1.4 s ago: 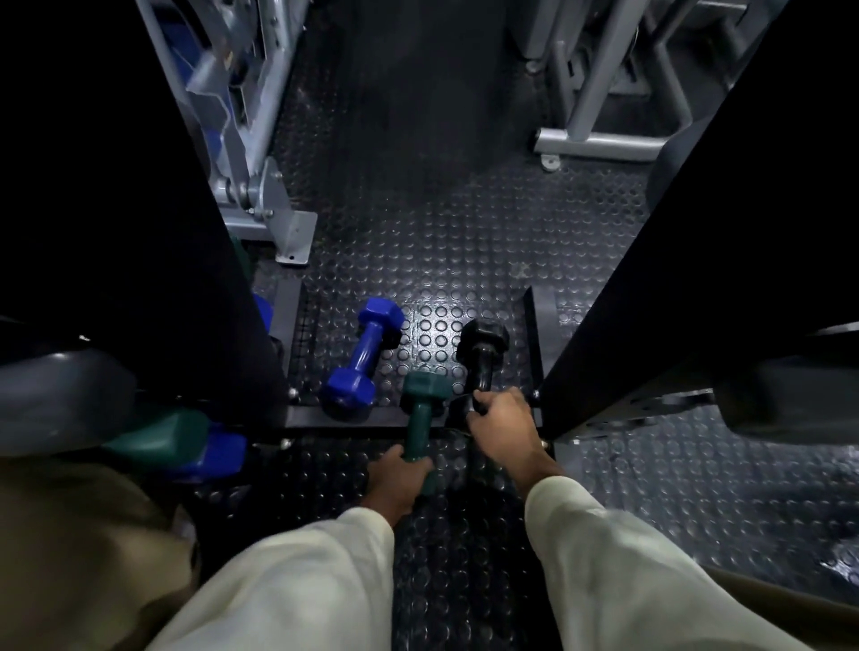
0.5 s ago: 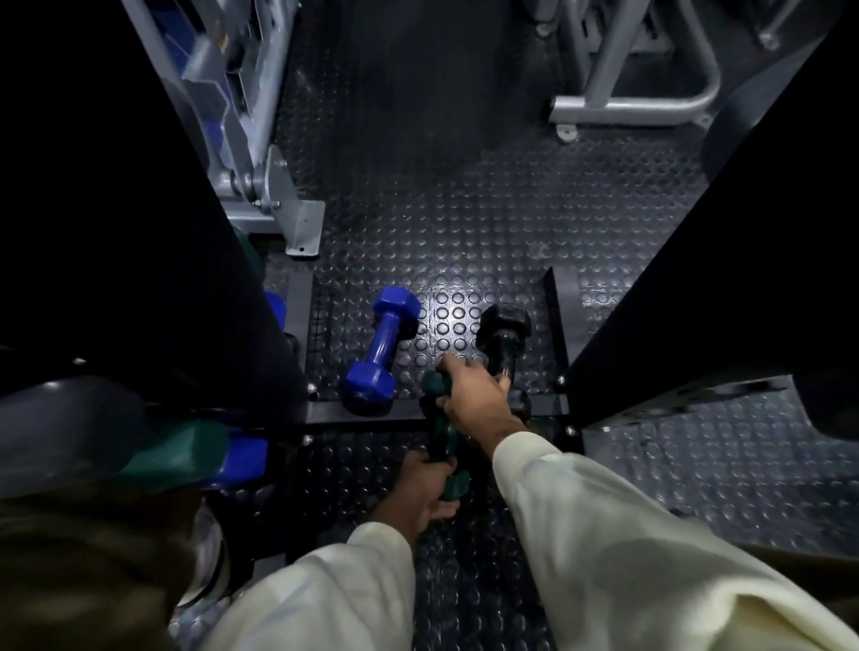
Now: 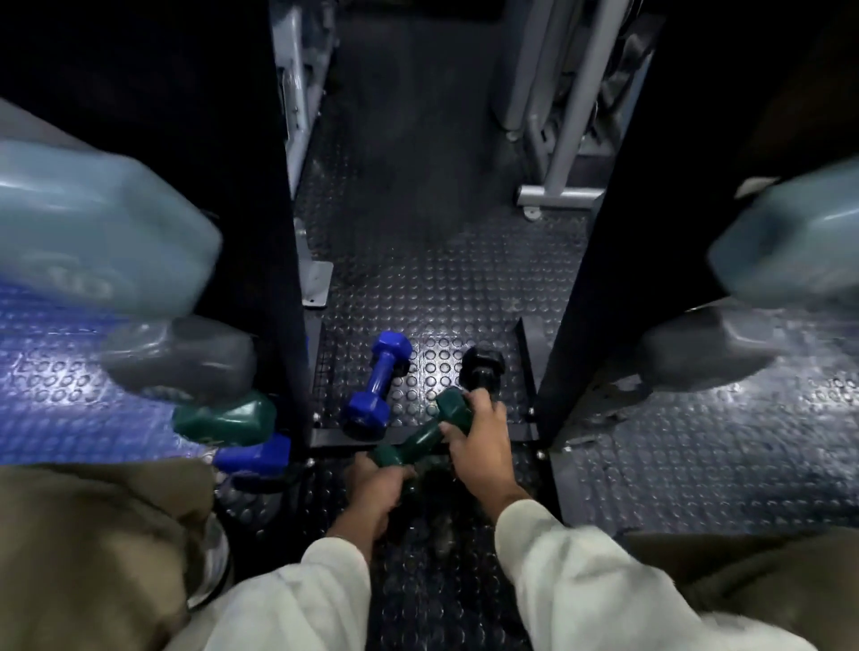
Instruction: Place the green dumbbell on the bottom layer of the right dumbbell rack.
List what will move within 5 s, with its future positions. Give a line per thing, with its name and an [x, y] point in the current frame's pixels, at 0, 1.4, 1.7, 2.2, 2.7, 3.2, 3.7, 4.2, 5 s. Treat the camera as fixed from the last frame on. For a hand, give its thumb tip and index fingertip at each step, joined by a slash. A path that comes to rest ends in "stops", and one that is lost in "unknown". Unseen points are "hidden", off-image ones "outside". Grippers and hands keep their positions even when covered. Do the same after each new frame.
dark green dumbbell: [423, 438] [639, 408] [631, 402] [661, 410] [636, 366] [632, 375] [648, 362] [655, 349] [629, 394]
left hand: [420, 469]/[396, 458] [647, 464]/[578, 408] [657, 448]/[589, 409] [718, 504]/[667, 451] [667, 436]/[607, 394] [626, 457]/[676, 400] [643, 440]/[695, 395] [671, 430]/[699, 383] [633, 434]/[635, 388]
right hand: [445, 430]/[461, 403] [724, 418]/[741, 361] [703, 384]/[708, 348] [717, 371]/[711, 349] [687, 313]/[687, 281] [691, 324]/[699, 269] [687, 294]/[698, 279] [678, 285]/[676, 257] [627, 305]/[618, 274]

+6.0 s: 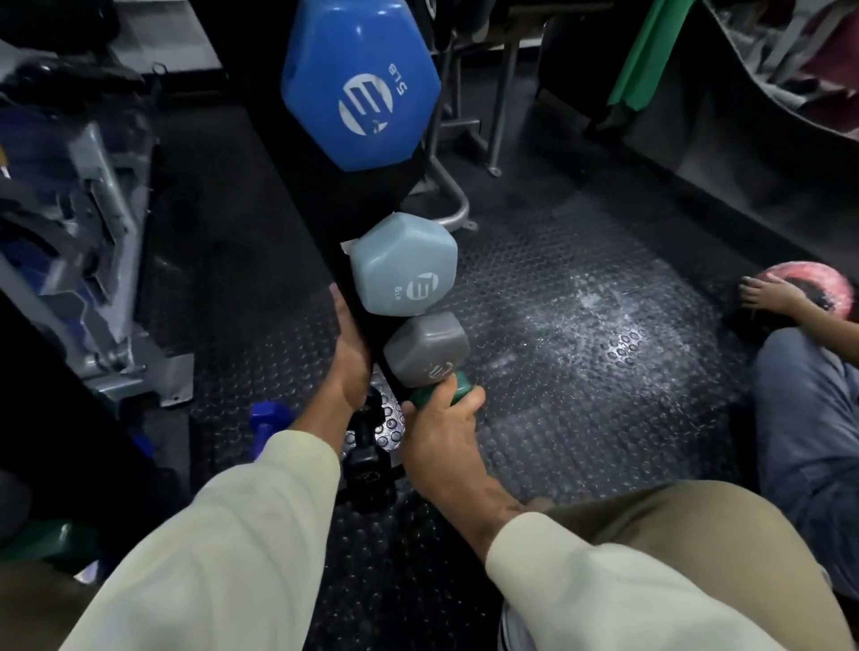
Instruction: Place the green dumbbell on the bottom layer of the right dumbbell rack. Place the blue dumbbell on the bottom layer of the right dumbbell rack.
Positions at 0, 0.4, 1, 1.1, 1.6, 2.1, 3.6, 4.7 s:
dark blue dumbbell: [267, 430] [267, 430] [267, 430] [267, 430] [267, 430] [251, 455] [266, 453] [292, 524]
left hand: [349, 291]/[392, 299] [358, 323]/[366, 314] [392, 376]/[342, 299] [389, 375]/[339, 299] [344, 413]/[321, 338] [255, 518]/[248, 506] [273, 458]/[231, 479] [294, 544]/[283, 554]
right hand: [409, 406]/[457, 373] [420, 397]/[471, 373] [430, 367]/[450, 381] [428, 370]/[450, 381] [401, 385]/[452, 390] [319, 456]/[354, 464] [332, 498]/[346, 508] [276, 482]/[300, 478]

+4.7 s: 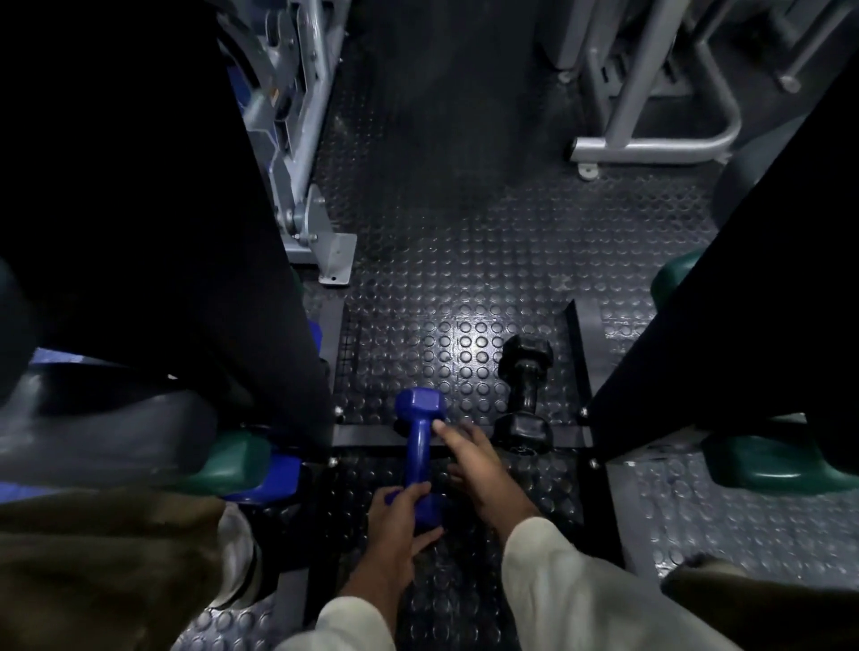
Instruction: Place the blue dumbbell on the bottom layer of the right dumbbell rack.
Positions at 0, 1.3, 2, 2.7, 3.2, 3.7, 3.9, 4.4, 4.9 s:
dark blue dumbbell: [419, 454] [579, 518] [751, 466] [722, 418] [722, 412] [722, 464] [714, 467] [699, 471] [722, 482]
left hand: [429, 492]/[414, 494] [533, 556]/[505, 482] [766, 522]/[667, 480] [724, 498]/[694, 460] [731, 495]/[712, 466] [740, 470]/[717, 462] [733, 476]/[684, 480] [730, 503]/[653, 480] [714, 506]/[728, 470]
right hand: [431, 423]/[449, 421] [632, 555]/[671, 517] [845, 448]/[847, 418] [782, 371]/[770, 343] [760, 379]/[760, 338] [735, 355]/[725, 316] [730, 355]/[740, 314] [749, 364]/[721, 361] [733, 381]/[742, 403]

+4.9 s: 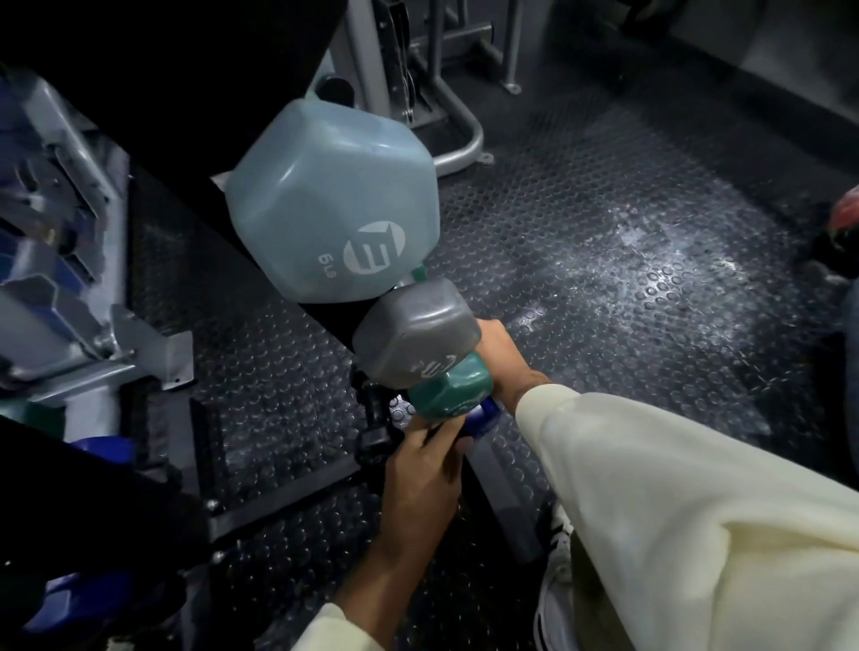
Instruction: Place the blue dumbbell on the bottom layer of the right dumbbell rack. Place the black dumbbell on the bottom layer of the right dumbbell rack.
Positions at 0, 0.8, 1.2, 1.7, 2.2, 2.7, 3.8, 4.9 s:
black dumbbell: [376, 413] [376, 413] [376, 413] [376, 413] [376, 413] [358, 419] [360, 456] [478, 456]
left hand: [467, 438]/[466, 407] [374, 324]/[398, 324] [385, 329]/[408, 327] [341, 368]/[354, 372] [288, 431]/[297, 426] [284, 418]/[293, 415] [300, 428]/[296, 423] [454, 498]/[431, 475]
right hand: [457, 339]/[440, 356] [481, 392]/[484, 384] [470, 400]/[486, 396] [470, 404]/[491, 399] [369, 487]/[399, 480] [346, 427]/[387, 437] [358, 497]/[377, 481] [521, 468]/[511, 425]

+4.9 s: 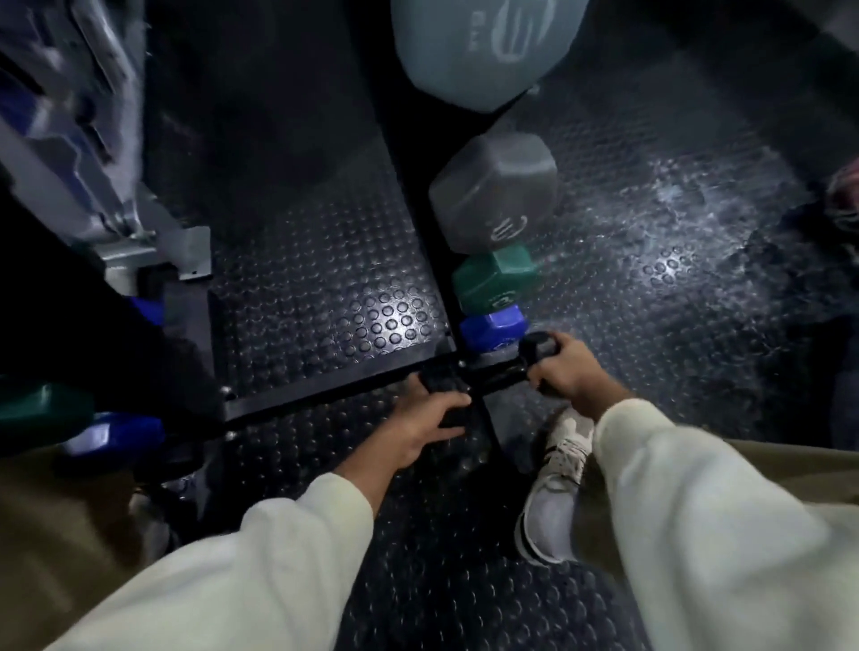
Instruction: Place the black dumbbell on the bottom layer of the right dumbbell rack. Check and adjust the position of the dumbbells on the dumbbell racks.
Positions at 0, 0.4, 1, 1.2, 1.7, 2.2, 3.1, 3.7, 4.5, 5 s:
black dumbbell: [493, 369] [523, 321] [506, 305] [506, 300] [504, 299] [505, 297] [499, 354] [487, 360] stops
left hand: [467, 400]/[446, 380] [513, 387]/[502, 369] [511, 368]/[499, 355] [517, 350]/[508, 348] [502, 360]/[509, 364] [513, 351]/[501, 354] [430, 349]/[432, 350] [465, 359]/[465, 358] [340, 410]/[330, 393] [226, 437]/[203, 411]
right hand: [533, 384]/[526, 347] [545, 289]/[528, 273] [497, 288]/[514, 257] [502, 263]/[508, 247] [523, 269]/[512, 248] [519, 276]/[517, 253] [508, 307]/[503, 294] [511, 333]/[505, 349] [442, 392]/[432, 402] [296, 414]/[303, 426]

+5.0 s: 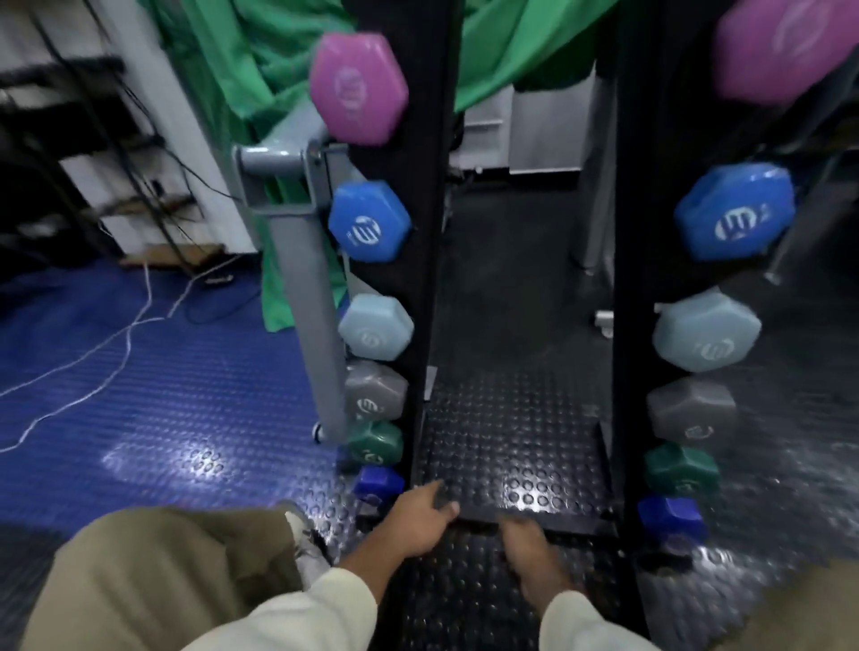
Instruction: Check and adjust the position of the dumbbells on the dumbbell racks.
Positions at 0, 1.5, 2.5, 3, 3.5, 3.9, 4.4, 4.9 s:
left hand: [459, 506]/[440, 486] outside outside outside outside outside [364, 87]/[293, 10] [371, 127]/[294, 59]
right hand: [494, 516]/[490, 530] outside unknown

